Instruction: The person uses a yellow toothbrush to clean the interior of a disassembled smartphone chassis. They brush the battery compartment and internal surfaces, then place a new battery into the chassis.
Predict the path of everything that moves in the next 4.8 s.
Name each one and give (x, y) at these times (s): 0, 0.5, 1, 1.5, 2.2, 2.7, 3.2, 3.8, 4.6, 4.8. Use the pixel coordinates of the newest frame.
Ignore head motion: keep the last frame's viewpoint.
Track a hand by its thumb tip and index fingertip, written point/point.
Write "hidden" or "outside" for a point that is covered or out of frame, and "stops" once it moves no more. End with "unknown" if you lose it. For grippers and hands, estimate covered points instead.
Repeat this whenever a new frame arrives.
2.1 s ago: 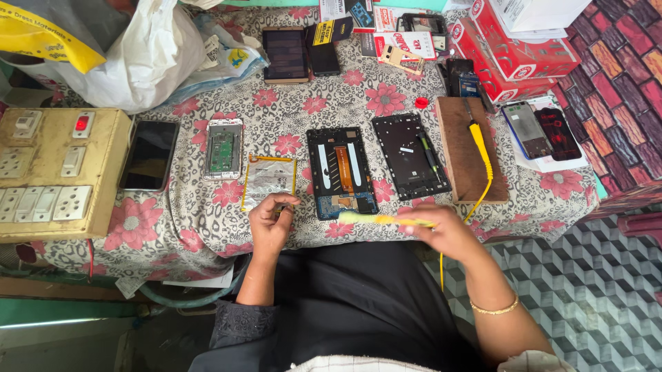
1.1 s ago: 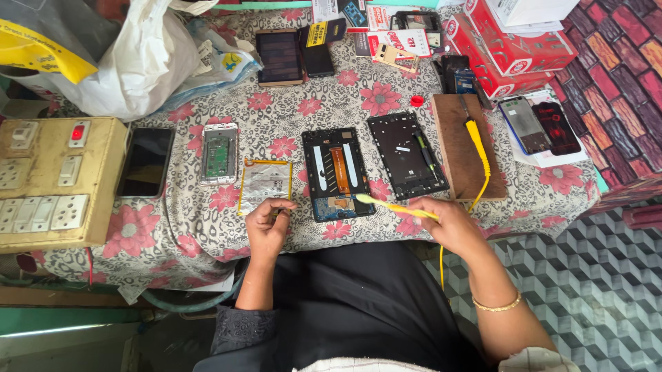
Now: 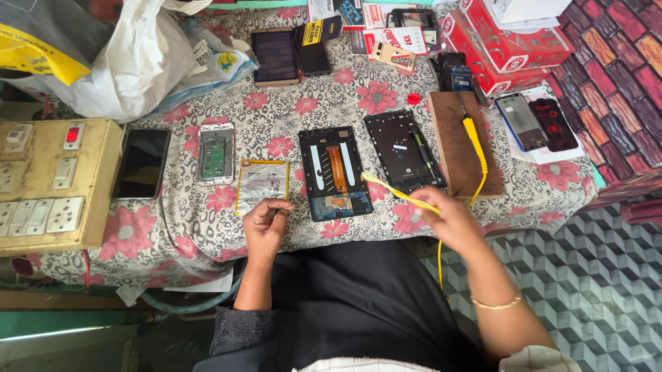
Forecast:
yellow toothbrush: (401, 194) (394, 192) (399, 189) (382, 182) (375, 144) (380, 161) (359, 147) (339, 179) (381, 136) (379, 146)
left hand: (282, 211)/(288, 204) (283, 211)/(288, 206) (303, 220)/(307, 211) (332, 224)/(330, 215) (329, 222)/(328, 214) (330, 224)/(329, 217) stops
right hand: (416, 211)/(414, 199) (410, 211)/(405, 198) (415, 206)/(408, 193) (398, 202)/(393, 190) (388, 161)/(387, 147) (395, 168)/(390, 156) (376, 162)/(369, 150) (360, 176)/(348, 167) (393, 151)/(392, 140) (394, 159)/(395, 149)

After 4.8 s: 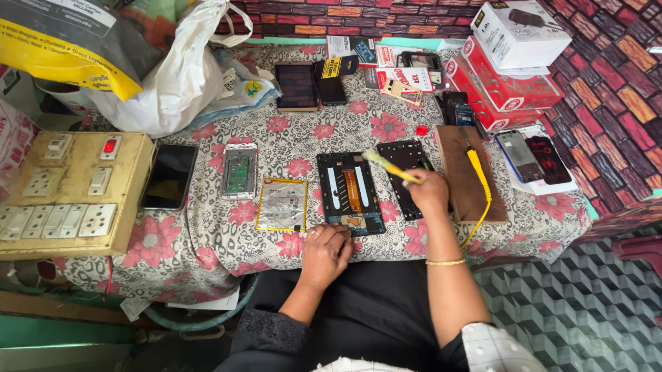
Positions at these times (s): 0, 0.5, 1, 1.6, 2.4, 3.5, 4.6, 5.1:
yellow toothbrush: (392, 168) (392, 170) (383, 172) (379, 176) (385, 172) (378, 176) (377, 176) (390, 170)
flat silver battery with yellow edges: (282, 205) (282, 205) (287, 203) (329, 196) (362, 218) (352, 186) stops
left hand: (348, 239)/(348, 234) (281, 219)/(260, 210) (282, 217)/(269, 215) (310, 208)/(310, 203) (340, 214)/(325, 182) (338, 185)/(332, 165) (347, 195)/(338, 184) (350, 201)/(345, 179)
right hand: (406, 182)/(407, 172) (395, 189)/(399, 176) (387, 191)/(391, 177) (377, 199)/(381, 182) (377, 218)/(379, 216) (379, 201)/(382, 183) (382, 206)/(372, 192) (385, 200)/(386, 180)

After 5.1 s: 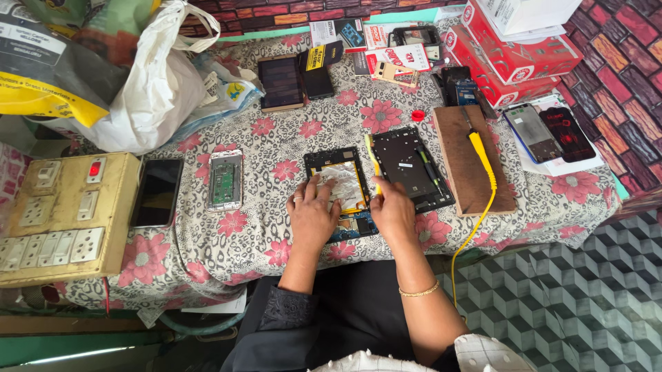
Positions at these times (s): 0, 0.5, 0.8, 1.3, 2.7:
yellow toothbrush: (375, 165) (378, 164) (391, 160) (624, 130) (509, 169)
left hand: (338, 202)/(330, 179) (339, 210)/(339, 183) (340, 210)/(341, 185) (344, 216)/(338, 187) (318, 206)/(314, 176)
right hand: (377, 197)/(376, 175) (382, 195)/(384, 171) (400, 185)/(402, 160) (605, 178)/(616, 161) (379, 220)/(361, 196)

